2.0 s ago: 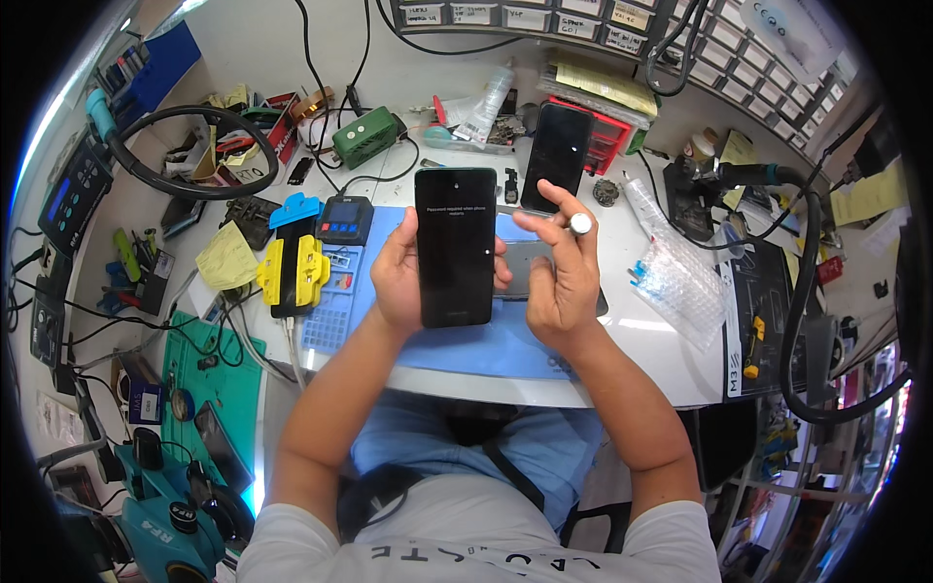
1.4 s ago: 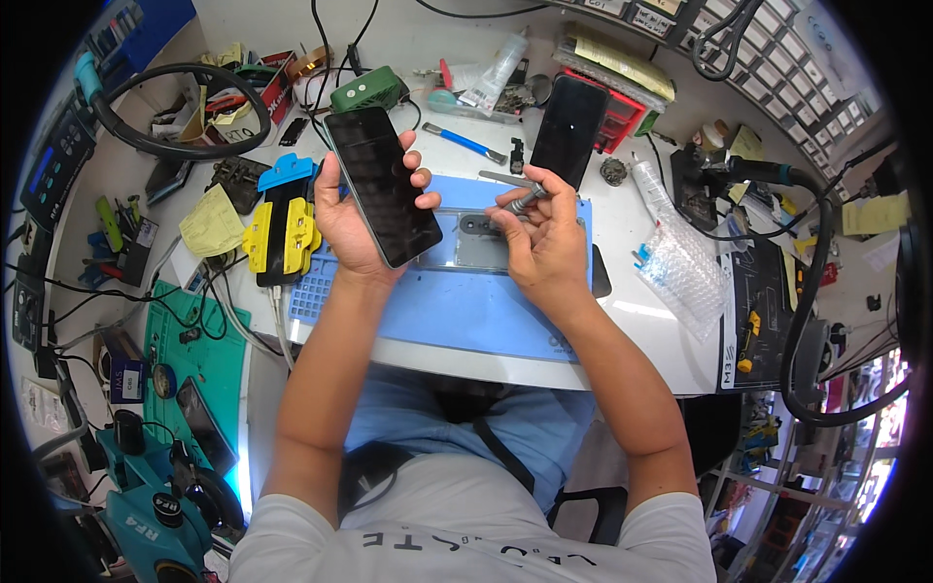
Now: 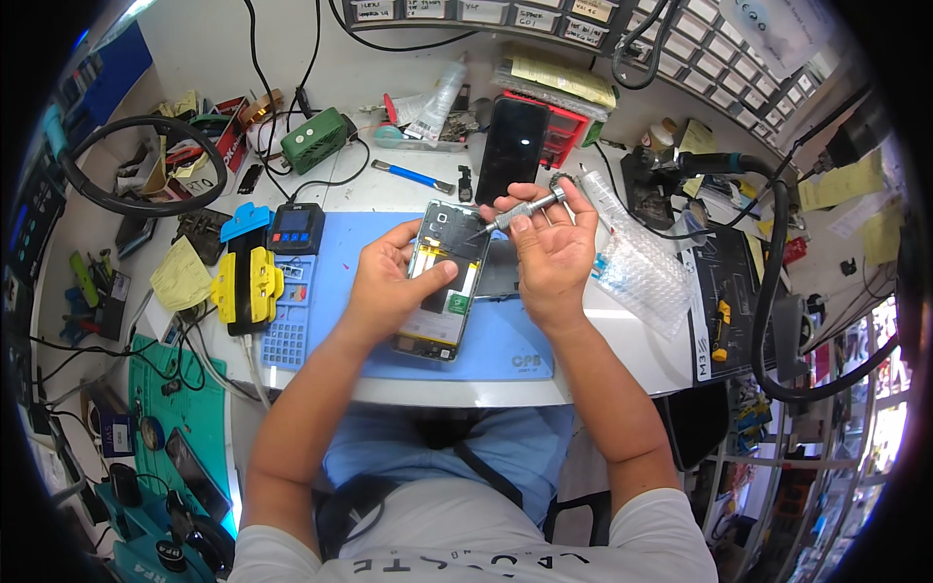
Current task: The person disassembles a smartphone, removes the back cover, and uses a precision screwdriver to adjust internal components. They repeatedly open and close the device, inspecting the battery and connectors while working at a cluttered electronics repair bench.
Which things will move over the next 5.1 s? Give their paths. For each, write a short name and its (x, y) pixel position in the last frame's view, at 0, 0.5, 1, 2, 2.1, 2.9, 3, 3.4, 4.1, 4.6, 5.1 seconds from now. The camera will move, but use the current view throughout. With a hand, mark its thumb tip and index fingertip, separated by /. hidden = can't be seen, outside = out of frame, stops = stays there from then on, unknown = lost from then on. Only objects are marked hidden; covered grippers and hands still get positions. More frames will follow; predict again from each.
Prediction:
smartphone with exposed back: (442, 280) (440, 282) (440, 284) (440, 288) (441, 288) (440, 283) (441, 283) (441, 282) (361, 233) (359, 233) (441, 295)
silver precision screwdriver: (522, 211) (515, 216) (508, 220) (481, 256) (480, 250) (481, 248) (481, 236) (487, 248) (495, 218) (484, 223) (509, 215)

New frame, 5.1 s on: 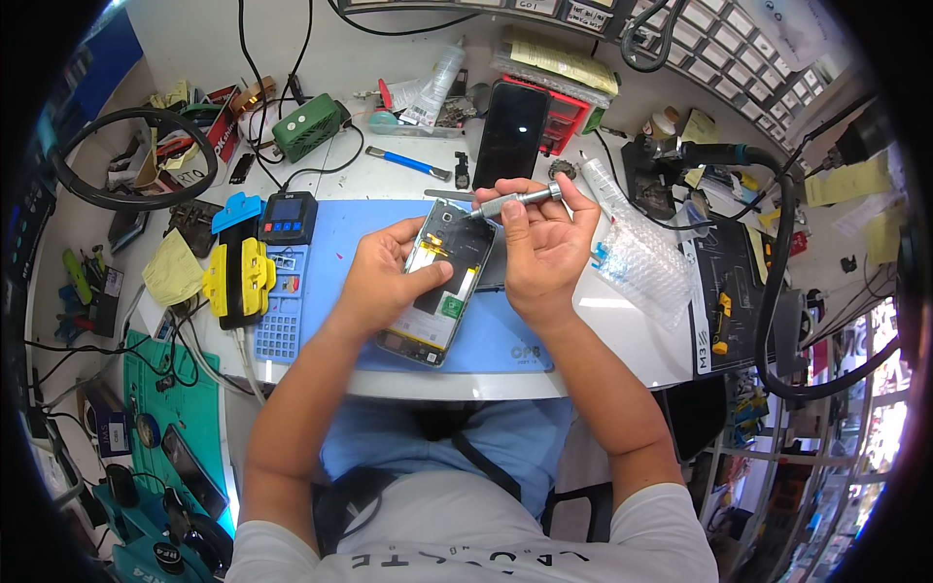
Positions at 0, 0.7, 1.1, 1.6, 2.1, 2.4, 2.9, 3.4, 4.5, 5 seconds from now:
smartphone with exposed back: (437, 284) (441, 292) (440, 292) (442, 292) (442, 295) (443, 303) (441, 420) (444, 420) (442, 420) (449, 412)
silver precision screwdriver: (509, 203) (504, 205) (503, 207) (505, 210) (483, 222) (482, 221) (457, 364) (459, 360) (448, 364) (498, 288)
left hand: (451, 269)/(451, 225) (457, 280)/(462, 234) (456, 280)/(459, 235) (456, 279)/(463, 234) (460, 285)/(468, 241) (461, 290)/(470, 245) (461, 411)/(463, 365) stops
right hand: (506, 208)/(554, 172) (499, 212)/(546, 173) (498, 215)/(547, 176) (496, 222)/(546, 183) (483, 233)/(509, 206) (477, 241)/(506, 210) (456, 376)/(474, 358) (468, 371)/(482, 353) (456, 364)/(459, 348) (541, 291)/(521, 228)

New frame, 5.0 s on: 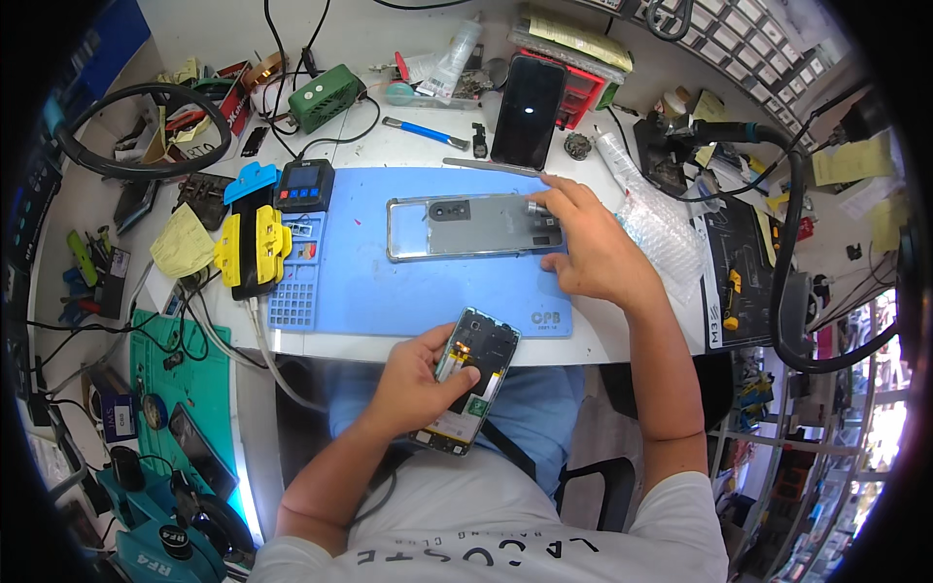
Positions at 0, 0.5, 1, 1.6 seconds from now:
smartphone with exposed back: (466, 380) (467, 381) (466, 380) (385, 283)
silver precision screwdriver: (517, 252) (548, 200) (571, 181) (499, 188)
gray phone back cover: (496, 224) (499, 239) (516, 195) (495, 185)
left hand: (477, 372)/(478, 326) (475, 373)/(473, 328) (475, 375)/(471, 330) (391, 311)/(341, 262)
right hand: (557, 258)/(538, 194) (555, 266)/(547, 203) (559, 231)/(568, 185) (482, 194)/(509, 147)

